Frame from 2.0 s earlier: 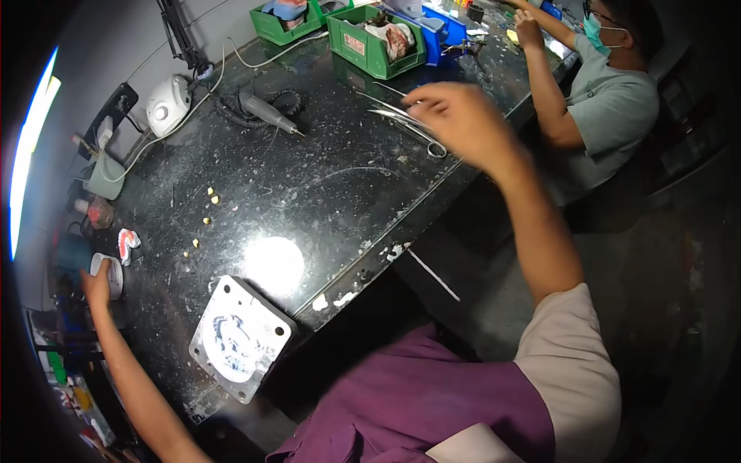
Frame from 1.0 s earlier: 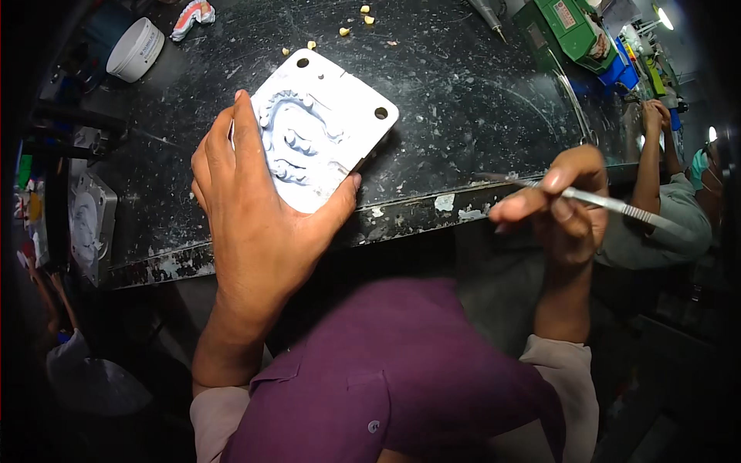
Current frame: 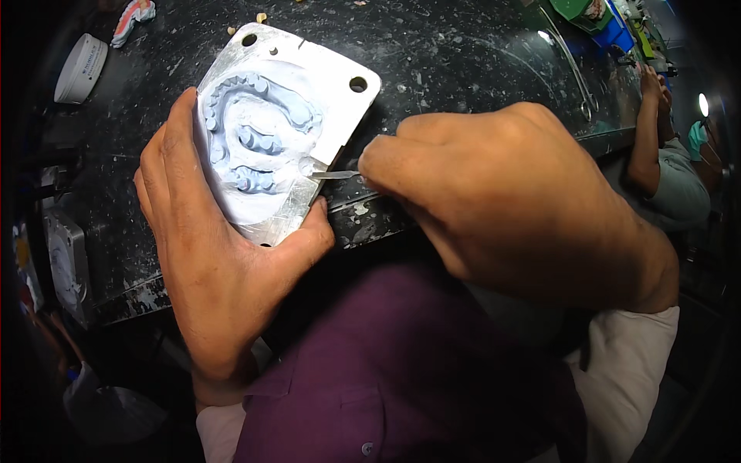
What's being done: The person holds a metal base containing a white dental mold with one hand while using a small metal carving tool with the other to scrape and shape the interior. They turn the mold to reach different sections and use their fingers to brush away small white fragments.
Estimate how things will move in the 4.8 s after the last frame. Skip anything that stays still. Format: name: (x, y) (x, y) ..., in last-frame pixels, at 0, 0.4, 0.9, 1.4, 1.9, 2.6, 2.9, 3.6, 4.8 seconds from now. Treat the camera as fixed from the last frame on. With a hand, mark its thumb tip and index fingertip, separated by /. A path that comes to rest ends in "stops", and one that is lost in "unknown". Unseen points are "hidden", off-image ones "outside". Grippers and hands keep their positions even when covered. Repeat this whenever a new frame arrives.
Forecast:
metal base with white dental mold: (278, 133) (269, 130) (272, 130) (271, 122) (272, 118) (291, 113) (294, 107) (315, 154) (283, 129)
thin metal carving tool: (351, 175) (336, 166) (351, 156) (325, 149) (338, 137) (337, 146) (354, 141) (437, 145) (434, 152)
left hand: (293, 201)/(200, 82) (303, 192)/(197, 88) (305, 188)/(187, 95) (298, 179)/(191, 81) (315, 175)/(198, 85) (305, 178)/(213, 62) (308, 179)/(222, 62) (221, 204)/(208, 17) (324, 177)/(267, 94)
right hand: (430, 189)/(415, 180) (390, 205)/(376, 186) (383, 169)/(432, 177) (354, 152)/(378, 133) (380, 156)/(415, 166) (361, 163)/(389, 156) (378, 162)/(416, 166) (459, 157)/(428, 139) (362, 160)/(368, 158)

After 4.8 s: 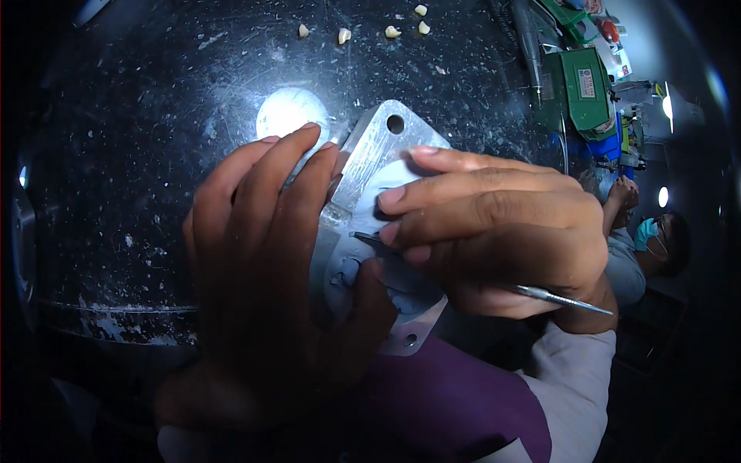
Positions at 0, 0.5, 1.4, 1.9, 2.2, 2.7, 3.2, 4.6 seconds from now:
metal base with white dental mold: (380, 226) (387, 234) (412, 242) (389, 239) (398, 240) (408, 253) (408, 267) (420, 198)
thin metal carving tool: (486, 275) (467, 289) (477, 295) (496, 301) (507, 276) (496, 264) (512, 254) (499, 265)
left hand: (368, 256)/(330, 140) (368, 237)/(346, 150) (409, 293)/(322, 119) (394, 284)/(340, 102) (388, 282)/(343, 119) (380, 292)/(339, 120) (376, 302)/(334, 118) (363, 281)/(400, 114)
right hand: (414, 253)/(427, 260) (407, 254)/(419, 250) (414, 271)/(414, 264) (418, 278)/(418, 275) (443, 268)/(442, 263) (444, 250)/(452, 253) (471, 232)/(478, 231) (443, 268)/(444, 252)

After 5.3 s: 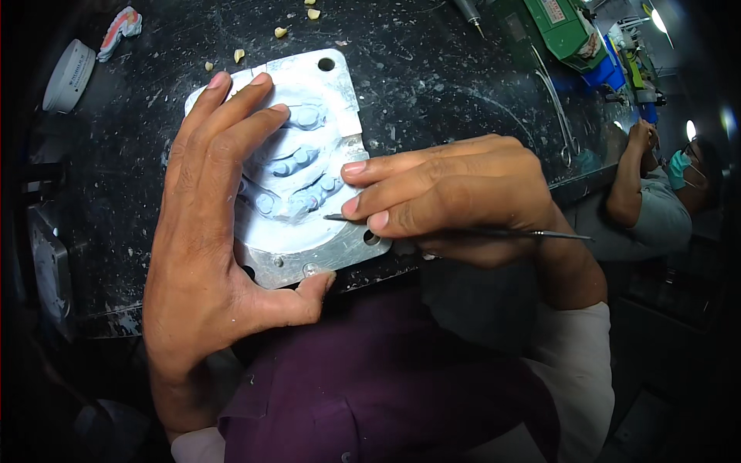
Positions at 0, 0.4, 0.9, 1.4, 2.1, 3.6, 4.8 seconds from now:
metal base with white dental mold: (294, 170) (298, 176) (301, 198) (296, 197) (299, 197) (302, 205) (293, 206)
thin metal carving tool: (461, 229) (486, 200) (474, 196) (413, 253) (419, 252) (467, 240) (436, 254)
left hand: (312, 270)/(283, 111) (312, 280)/(291, 118) (280, 299)/(305, 149) (318, 290)/(298, 141) (317, 290)/(297, 140) (303, 310)/(306, 157) (306, 252)/(249, 99)
right hand: (397, 243)/(380, 224) (419, 211)/(407, 201) (413, 225)/(386, 220) (352, 242)/(345, 224) (350, 251)/(334, 231) (400, 239)/(385, 225) (363, 242)/(349, 247)

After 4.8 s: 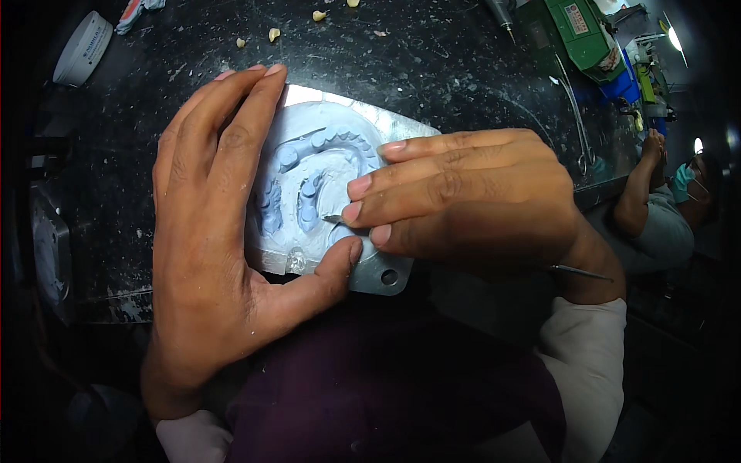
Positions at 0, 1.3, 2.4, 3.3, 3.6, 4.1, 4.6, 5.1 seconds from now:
metal base with white dental mold: (328, 191) (339, 188) (344, 170) (330, 182) (330, 177) (344, 171) stops
thin metal carving tool: (469, 249) (491, 274) (565, 179) (464, 247) (460, 239) (466, 218) (463, 240) (465, 249)
left hand: (334, 240)/(289, 76) (341, 250)/(307, 69) (372, 234)/(251, 85) (366, 233)/(240, 70) (380, 271)/(263, 96) (375, 269)/(266, 67) (371, 267)/(253, 73) (371, 263)/(258, 73)
right hand: (395, 233)/(383, 237) (424, 259)/(410, 259) (494, 186)/(484, 177) (388, 217)/(400, 202) (386, 197)/(396, 181) (395, 189)/(390, 172) (379, 214)/(399, 188) (382, 212)/(397, 184)

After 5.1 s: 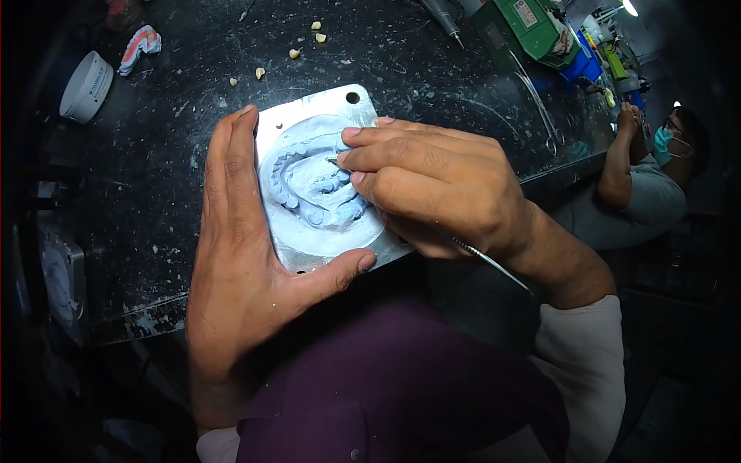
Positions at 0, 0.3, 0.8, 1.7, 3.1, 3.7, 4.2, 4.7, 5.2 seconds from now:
metal base with white dental mold: (325, 181) (330, 179) (329, 180) (330, 179) (323, 180) (333, 182) (336, 188) (332, 196) (342, 198)
thin metal carving tool: (434, 227) (444, 201) (442, 200) (434, 206) (414, 227) (437, 218) (443, 209) (442, 231) (452, 218)
left hand: (360, 258)/(250, 106) (364, 260)/(253, 104) (364, 263)/(258, 103) (363, 265)/(259, 102) (367, 258)/(251, 109) (363, 261)/(258, 107) (355, 270)/(267, 104) (318, 241)/(274, 127) (327, 228)/(281, 134)
right hand: (359, 206)/(368, 181) (374, 186)/(375, 173) (370, 188)/(374, 177) (362, 184)/(370, 173) (355, 196)/(349, 190) (371, 195)/(367, 181) (373, 191)/(377, 177) (362, 235)/(363, 217) (365, 214)/(372, 204)

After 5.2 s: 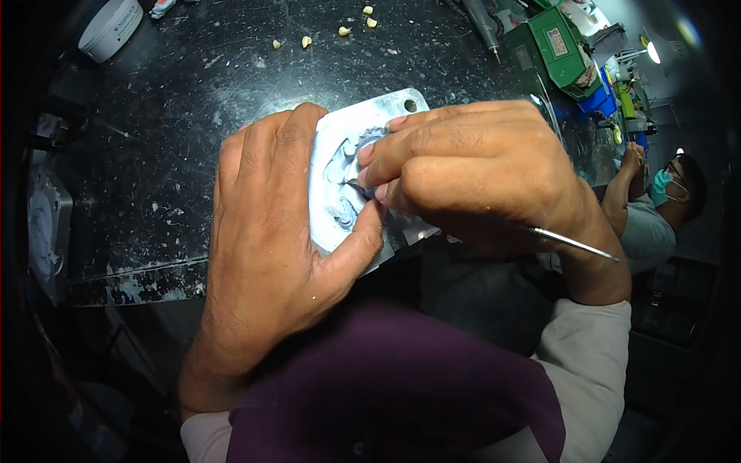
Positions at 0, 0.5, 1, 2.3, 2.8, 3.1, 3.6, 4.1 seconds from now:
thin metal carving tool: (486, 219) (489, 189) (484, 188) (475, 277) (472, 272) (463, 282) (480, 265) (498, 200)
left hand: (350, 212)/(322, 106) (353, 207)/(323, 108) (353, 203)/(316, 112) (383, 285)/(268, 122) (367, 277)/(360, 111) (369, 269)/(359, 110) (367, 267)/(355, 108) (346, 269)/(360, 111)
right hand: (399, 203)/(410, 193) (408, 174)/(422, 170) (420, 182)/(422, 172) (417, 256)/(421, 252) (406, 271)/(409, 264) (396, 266)/(401, 265) (410, 246)/(418, 245) (445, 210)/(445, 205)

